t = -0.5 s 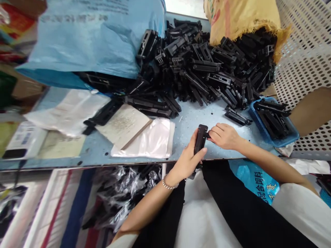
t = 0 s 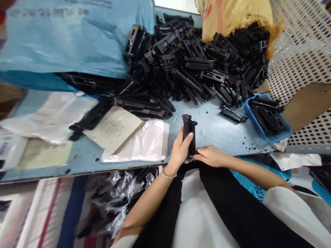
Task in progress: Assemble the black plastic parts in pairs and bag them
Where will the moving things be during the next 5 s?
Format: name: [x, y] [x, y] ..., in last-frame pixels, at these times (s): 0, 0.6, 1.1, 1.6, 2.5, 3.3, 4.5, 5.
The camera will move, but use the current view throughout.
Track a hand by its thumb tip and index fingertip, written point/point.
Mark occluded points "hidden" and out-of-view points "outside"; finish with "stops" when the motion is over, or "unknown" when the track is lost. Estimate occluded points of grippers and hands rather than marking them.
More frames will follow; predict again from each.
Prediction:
black plastic part: [189, 135] [201, 136] [194, 136] [195, 142] [195, 142] hidden hidden hidden
black plastic part: [233, 115] [196, 127] [183, 138] [180, 141] [182, 125] [177, 139] [181, 139] [176, 142]
bunch of black plastic parts: hidden hidden hidden hidden [204, 139] [196, 136] [195, 137] [199, 138]
left hand: [190, 134]/[189, 127] [202, 134]/[198, 121] [181, 127]/[190, 129] [179, 132]/[179, 129] [187, 128]/[181, 118] [173, 134]/[175, 129] [183, 130]/[185, 135] [175, 136]/[170, 130]
right hand: [193, 156]/[199, 158] [210, 138]/[207, 136] [187, 158]/[192, 151] [191, 110]/[193, 109] [201, 123]/[201, 120] [190, 143]/[192, 144] [189, 154]/[194, 146] [204, 134]/[201, 123]

